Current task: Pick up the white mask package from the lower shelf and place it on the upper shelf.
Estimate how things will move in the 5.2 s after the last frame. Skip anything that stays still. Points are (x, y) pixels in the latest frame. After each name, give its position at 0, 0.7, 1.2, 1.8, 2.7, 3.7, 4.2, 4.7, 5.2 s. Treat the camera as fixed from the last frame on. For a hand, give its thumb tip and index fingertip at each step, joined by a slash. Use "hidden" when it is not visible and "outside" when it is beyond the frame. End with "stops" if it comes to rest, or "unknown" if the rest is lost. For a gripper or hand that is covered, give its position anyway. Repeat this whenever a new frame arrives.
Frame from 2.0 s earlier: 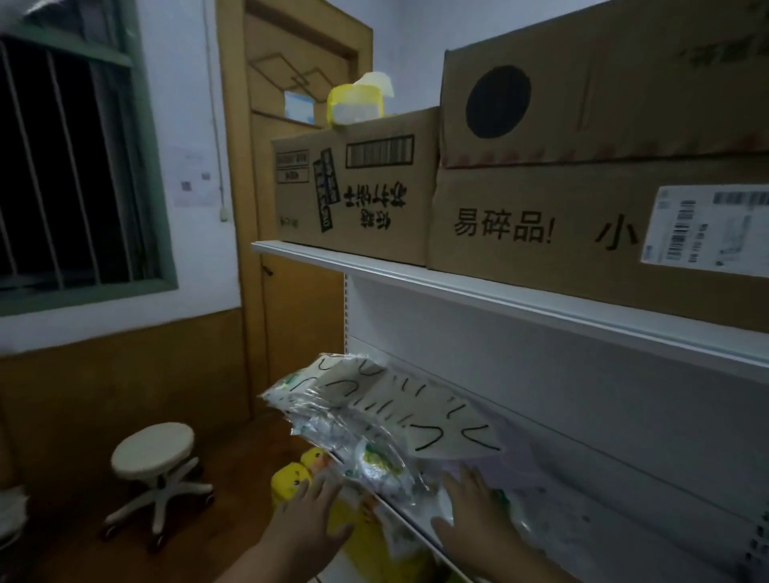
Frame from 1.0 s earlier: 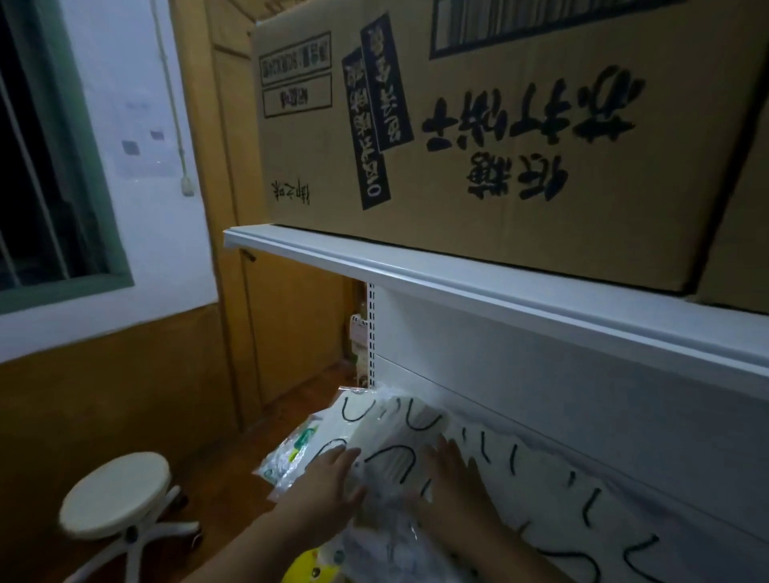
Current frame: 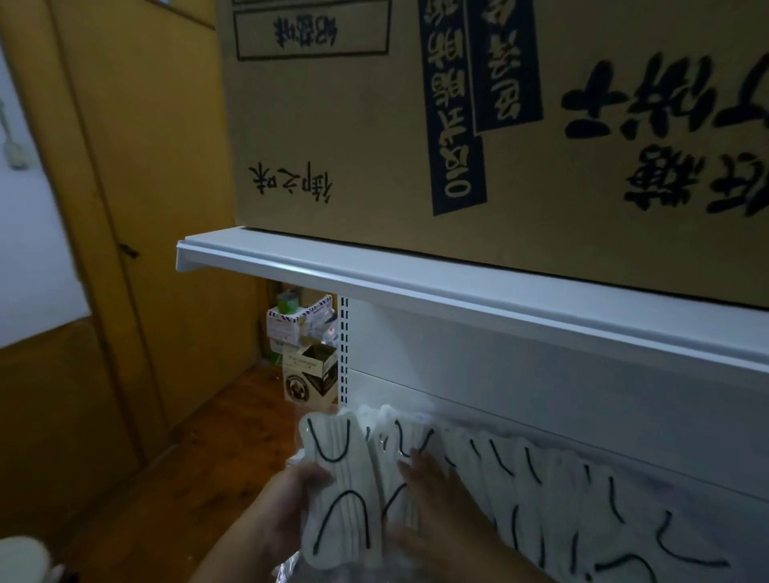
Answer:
stack of white packaged masks with black loops: (340, 487) (341, 489) (317, 488) (334, 491) (325, 494) (562, 526) outside hidden hidden
left hand: (333, 486)/(346, 465) (324, 449)/(358, 465) (309, 488)/(316, 460) (329, 450)/(355, 464) (312, 464)/(326, 471) (547, 488)/(557, 501) outside unknown
right hand: (385, 524)/(396, 447) (347, 506)/(344, 449) (379, 519)/(399, 453) (318, 536)/(328, 452) (350, 480)/(356, 440) outside/(580, 560) outside unknown

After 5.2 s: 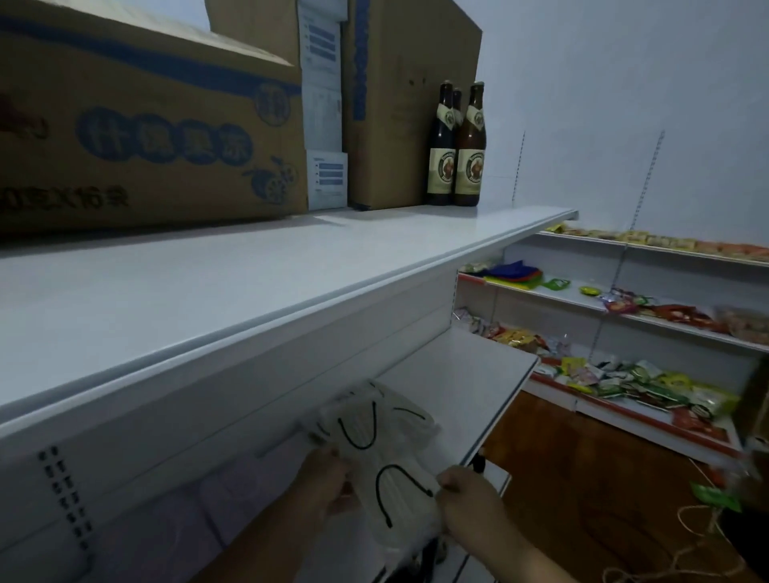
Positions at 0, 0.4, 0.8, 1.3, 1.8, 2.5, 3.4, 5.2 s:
stack of white packaged masks with black loops: (384, 471) (360, 433) (358, 424) (364, 414) hidden hidden hidden hidden
left hand: (357, 464)/(365, 450) (323, 446)/(327, 437) unknown
right hand: (441, 491)/(438, 496) (404, 430)/(392, 429) (393, 429)/(385, 430) (297, 494)/(280, 445) outside unknown

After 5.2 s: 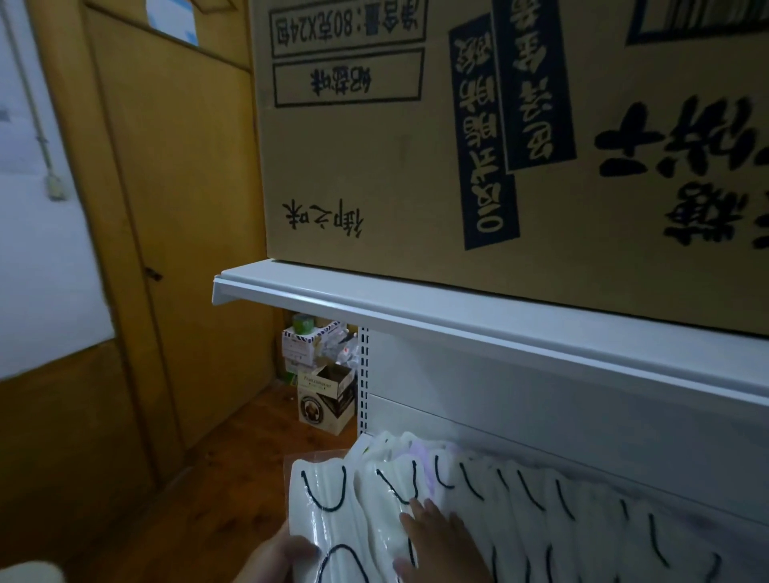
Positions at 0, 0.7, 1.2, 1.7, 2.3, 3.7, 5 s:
stack of white packaged masks with black loops: hidden (355, 520) (381, 522) (348, 510) (309, 531) (494, 550) (523, 539)
right hand: (390, 555)/(392, 504) (336, 557)/(353, 480) (505, 513)/(521, 469) (436, 534)/(449, 478) (376, 500)/(374, 479) (637, 580)/(657, 549) (648, 576)/(660, 550)

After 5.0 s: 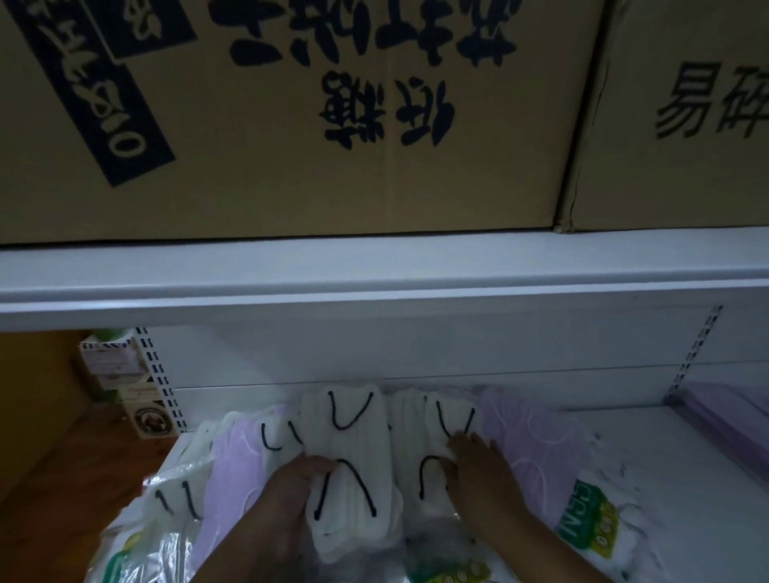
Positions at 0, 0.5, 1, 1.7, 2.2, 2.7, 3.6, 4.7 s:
stack of white packaged masks with black loops: (348, 466) (380, 453) (528, 552) outside outside outside outside outside
left hand: (339, 468)/(351, 460) (369, 434)/(391, 435) (512, 517)/(534, 542) outside outside outside outside outside
right hand: (443, 447)/(451, 422) (350, 460)/(378, 399) outside/(547, 580) outside outside outside outside outside

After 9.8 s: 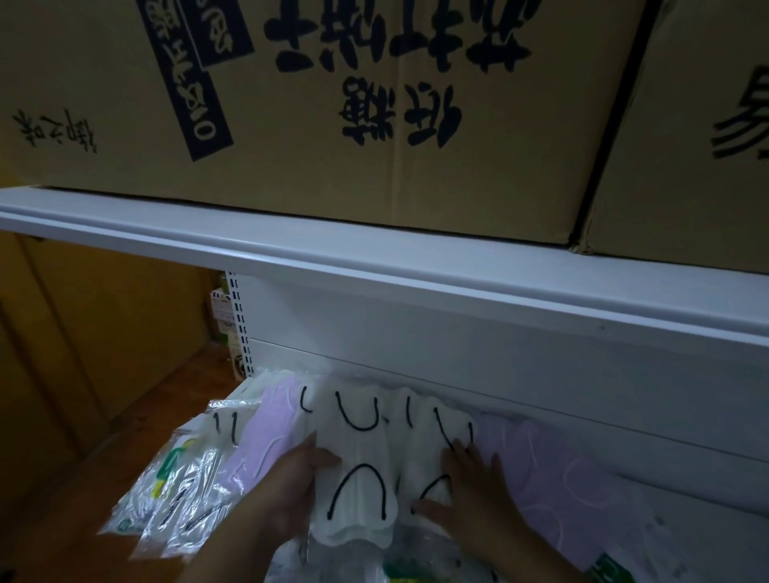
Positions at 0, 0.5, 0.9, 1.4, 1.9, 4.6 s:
stack of white packaged masks with black loops: (357, 466) (369, 466) (354, 466) (353, 466) (339, 464) hidden
left hand: (341, 470)/(358, 436) (355, 433)/(384, 443) (343, 474)/(355, 439) (337, 472)/(353, 438) (329, 471)/(343, 435) unknown
right hand: (411, 496)/(442, 440) (353, 498)/(374, 418) (401, 476)/(434, 421) (402, 435)/(412, 402) (375, 460)/(402, 409) unknown

